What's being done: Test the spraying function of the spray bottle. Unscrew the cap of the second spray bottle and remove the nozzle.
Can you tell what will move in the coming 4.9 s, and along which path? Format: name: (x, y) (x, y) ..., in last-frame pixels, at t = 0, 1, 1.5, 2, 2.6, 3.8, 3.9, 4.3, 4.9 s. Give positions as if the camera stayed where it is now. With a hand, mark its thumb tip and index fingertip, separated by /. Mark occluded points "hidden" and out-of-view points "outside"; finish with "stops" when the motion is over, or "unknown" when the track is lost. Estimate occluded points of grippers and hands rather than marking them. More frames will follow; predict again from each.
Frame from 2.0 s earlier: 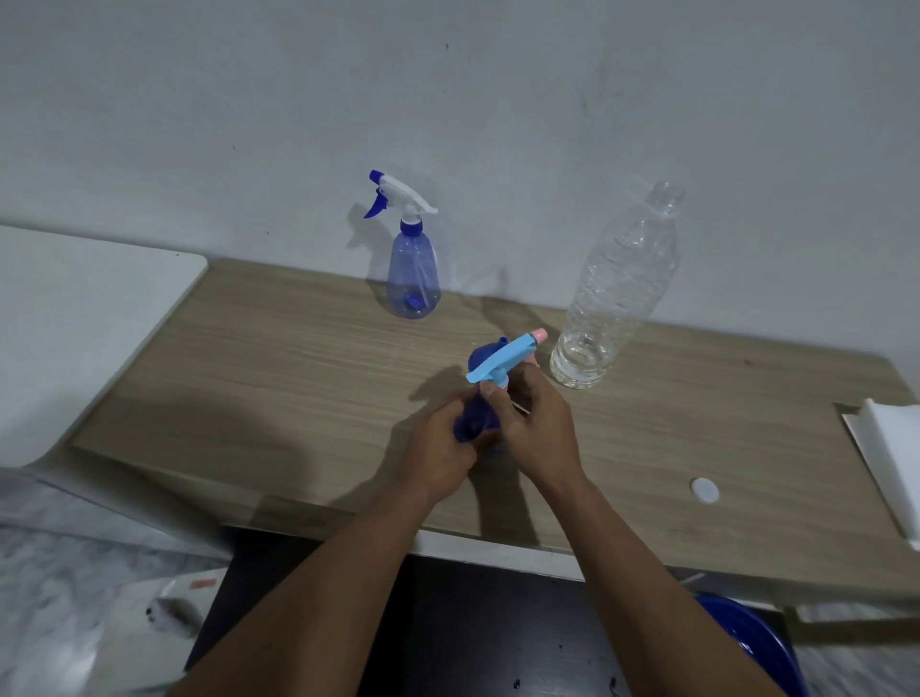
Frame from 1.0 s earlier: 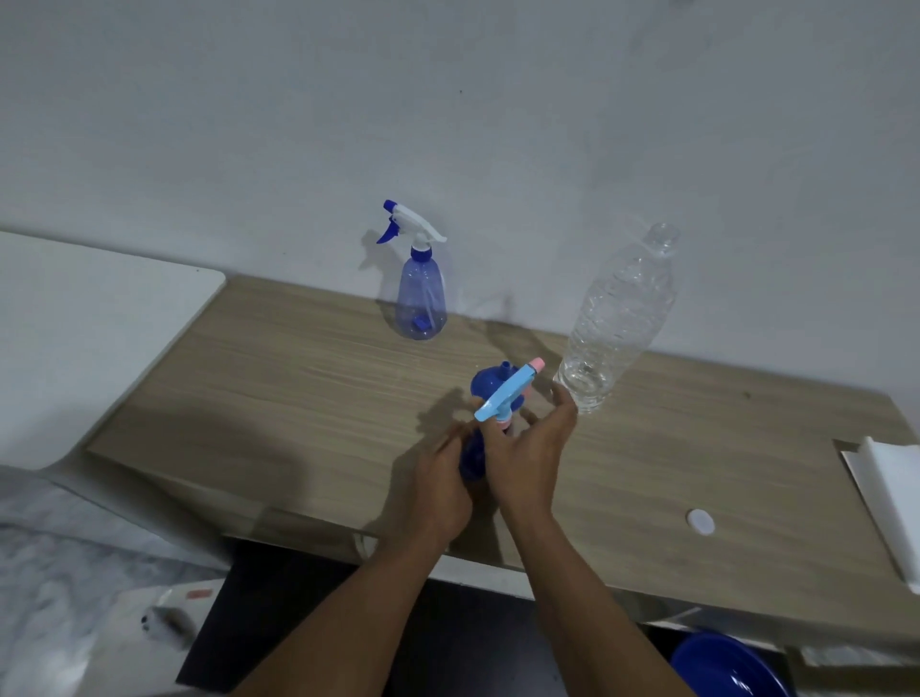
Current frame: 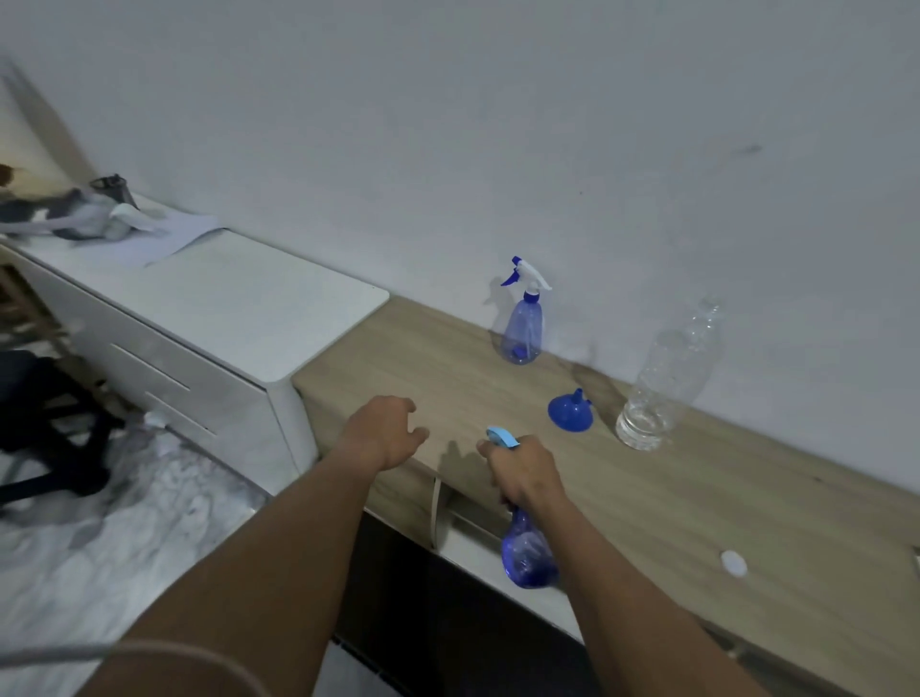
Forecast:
round purple spray bottle with light blue and pink nozzle: (526, 543) (552, 552) (536, 501) (461, 371) (457, 324) (462, 315) stops
tall translucent blue spray bottle: (523, 331) (523, 331) (523, 331) (523, 331) (523, 331) (518, 324) (524, 334) (517, 349) (540, 435)
white and blue spray nozzle with tube: (526, 273) (526, 273) (526, 273) (526, 273) (526, 273) (524, 271) (527, 274) (521, 285) (552, 370)
left hand: (429, 423)/(410, 399) (424, 433)/(408, 410) (440, 441)/(427, 410) (448, 382)/(445, 345) (447, 333)/(452, 316) unknown
right hand: (484, 441)/(495, 460) (505, 444)/(520, 467) (509, 411)/(518, 418) (470, 323)/(473, 315) (464, 288)/(463, 279) (523, 276)/(523, 266) (527, 281)/(524, 270) (518, 293)/(519, 279) (544, 387)/(558, 374)

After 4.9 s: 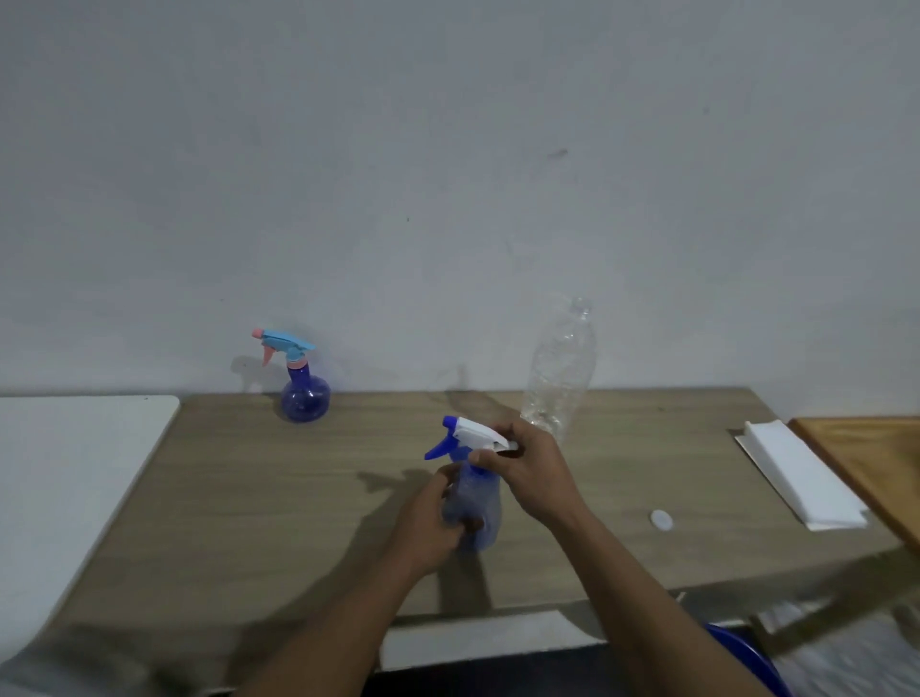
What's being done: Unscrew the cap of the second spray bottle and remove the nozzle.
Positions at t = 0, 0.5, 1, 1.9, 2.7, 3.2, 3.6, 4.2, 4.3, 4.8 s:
white and blue spray nozzle with tube: (471, 435) (486, 453) (506, 463) (509, 462) (522, 462) (522, 461) (538, 415) (595, 396) (578, 430) (553, 492)
left hand: (479, 525)/(476, 475) (485, 526)/(486, 488) (481, 531)/(481, 486) (489, 536)/(486, 478) (492, 525)/(490, 477) (494, 520)/(491, 479) (508, 535)/(477, 484) (498, 535)/(472, 491) (498, 530)/(473, 484) (489, 522)/(463, 474)
right hand: (472, 459)/(478, 436) (482, 483)/(487, 454) (487, 482)/(492, 458) (485, 487)/(490, 457) (496, 478)/(507, 432) (496, 480)/(500, 443) (503, 436)/(516, 387) (560, 412)/(559, 379) (554, 447)/(549, 420) (555, 514)/(549, 487)

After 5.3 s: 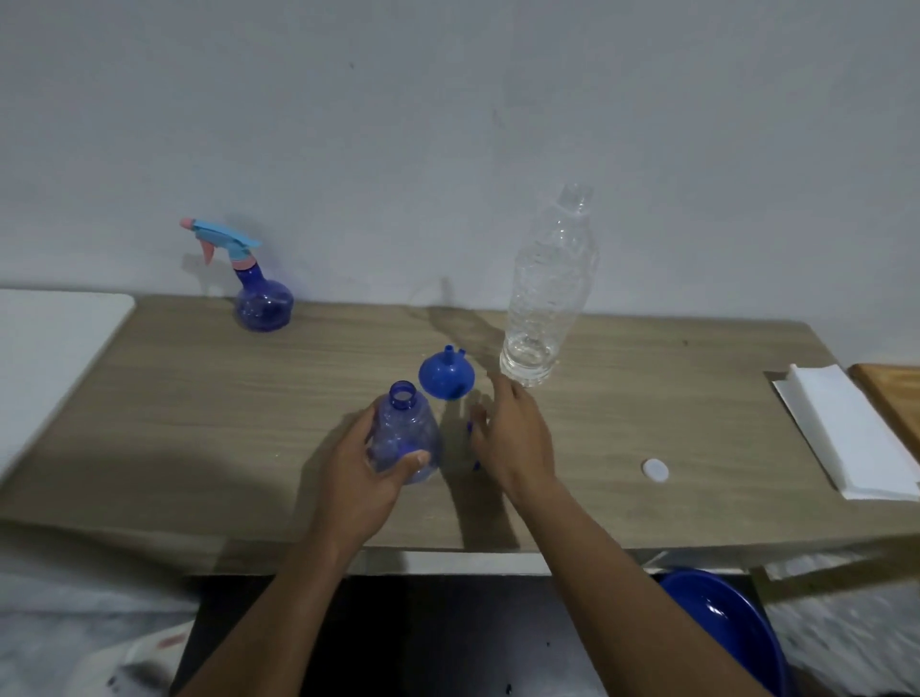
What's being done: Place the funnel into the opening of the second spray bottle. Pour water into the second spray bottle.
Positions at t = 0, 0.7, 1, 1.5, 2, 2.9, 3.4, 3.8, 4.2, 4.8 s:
blue plastic funnel: (447, 374) (446, 347) (452, 315) (391, 352) (399, 346) (396, 359) (397, 357) (398, 355) stops
large clear plastic water bottle: (549, 289) (549, 289) (549, 289) (549, 289) (549, 289) (549, 289) (549, 289) (548, 289) (544, 293) (573, 305)
left hand: (424, 457)/(397, 399) (420, 455)/(393, 400) (424, 454)/(393, 398) (420, 457)/(391, 403) (421, 454)/(392, 401) (419, 449)/(392, 400) (431, 399)/(324, 328) (455, 385)/(357, 308) (438, 374)/(382, 316) (441, 369)/(379, 315)
right hand: (482, 407)/(485, 380) (428, 368)/(453, 329) (430, 317)/(449, 269) (379, 381)/(423, 323) (389, 395)/(427, 307) (374, 411)/(417, 327) (493, 290)/(527, 247) (535, 240)/(568, 180) (525, 247)/(568, 195) (513, 265)/(508, 181)

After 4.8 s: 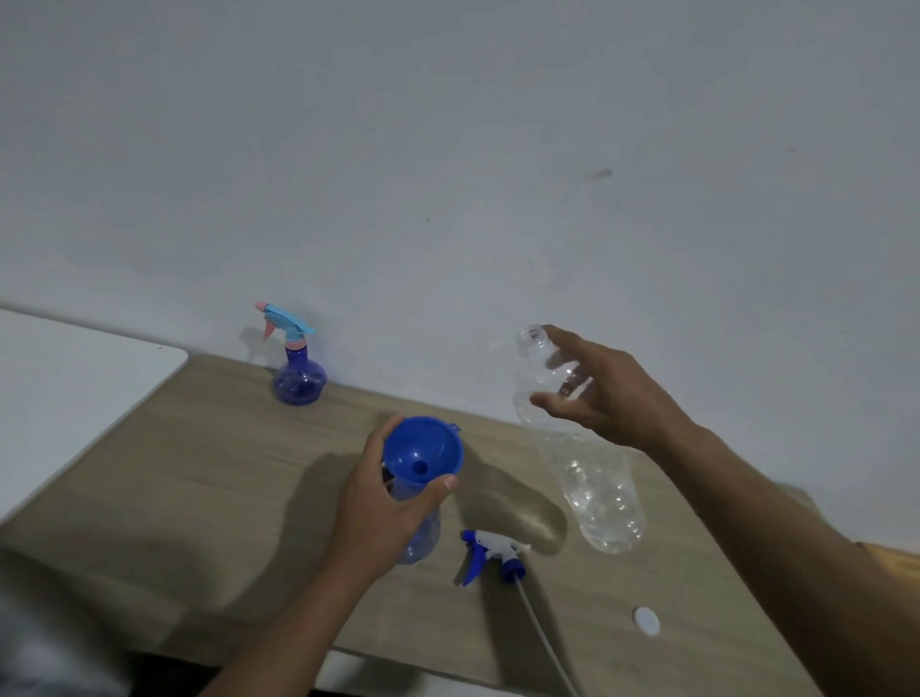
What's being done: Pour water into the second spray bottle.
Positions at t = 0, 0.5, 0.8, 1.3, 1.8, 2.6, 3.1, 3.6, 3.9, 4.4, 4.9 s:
tall translucent blue spray bottle: (417, 527) (408, 540) (405, 545) (405, 546) (405, 545) (405, 545) (404, 546) (409, 538) (413, 533) (413, 534) (411, 513)
large clear plastic water bottle: (579, 441) (607, 496) (622, 496) (628, 485) (622, 486) (621, 481) (617, 486) (548, 477) (529, 448) (537, 433) (532, 431)
left hand: (456, 477)/(410, 417) (452, 480)/(412, 421) (452, 478)/(411, 420) (452, 477)/(411, 419) (451, 477)/(413, 420) (450, 478)/(408, 416) (452, 479)/(413, 418) (450, 479)/(412, 423) (450, 479)/(414, 424) (452, 480)/(404, 411) (437, 524)/(401, 468)
right hand: (532, 397)/(537, 328) (518, 453)/(481, 380) (516, 453)/(475, 385) (517, 450)/(470, 387) (512, 454)/(464, 391) (520, 451)/(469, 392) (516, 450)/(466, 391) (502, 427)/(490, 348) (524, 407)/(552, 353) (524, 409)/(597, 345) (433, 438)/(467, 366)

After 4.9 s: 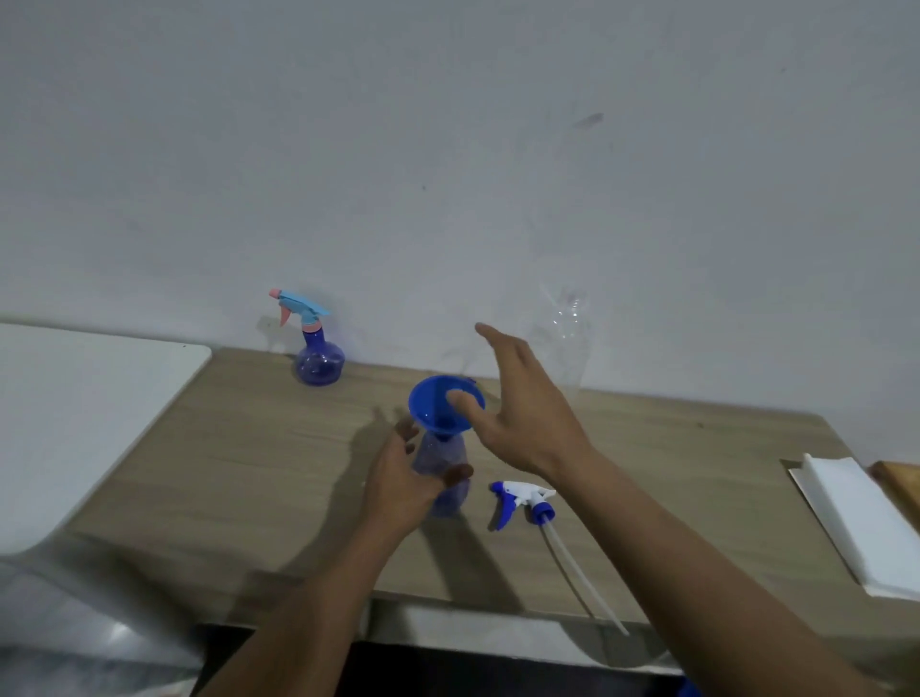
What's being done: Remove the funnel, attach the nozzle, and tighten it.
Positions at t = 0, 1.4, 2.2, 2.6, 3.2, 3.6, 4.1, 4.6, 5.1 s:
white and blue spray nozzle with tube: (522, 496) (522, 496) (522, 496) (524, 499) (490, 332) (448, 270) (419, 380) (402, 408) (405, 407)
blue plastic funnel: (444, 404) (465, 377) (461, 438) (461, 438) (461, 438) (461, 438) (461, 438) (461, 438) hidden
left hand: (467, 473)/(427, 428) (450, 475)/(430, 435) stops
right hand: (455, 390)/(479, 321) (447, 397)/(467, 363) (490, 466)/(476, 436) (522, 505)/(528, 502) (492, 356)/(504, 327) (453, 293)/(471, 261) (424, 396)/(433, 369) (425, 426)/(413, 387) (429, 436)/(421, 394)

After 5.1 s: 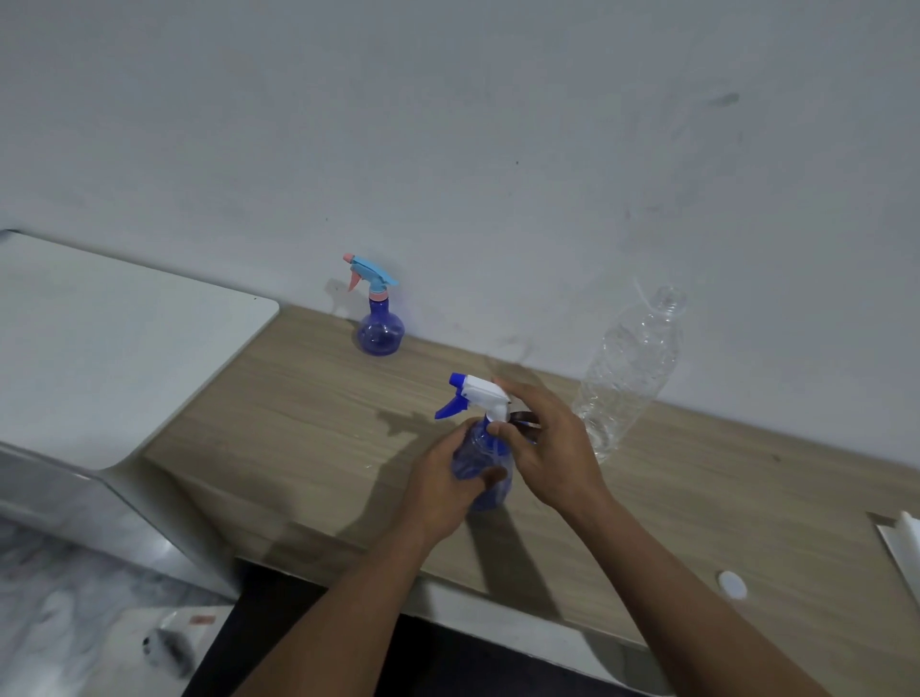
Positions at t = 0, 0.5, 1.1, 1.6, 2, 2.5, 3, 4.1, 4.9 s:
white and blue spray nozzle with tube: (480, 394) (479, 393) (509, 392) (502, 393) (503, 393) (513, 396) stops
right hand: (492, 426)/(491, 381) (492, 428)/(494, 403) (482, 427)/(504, 419) (490, 430)/(490, 426) (486, 432)/(495, 424) (484, 423)/(503, 420) (479, 427)/(499, 420) stops

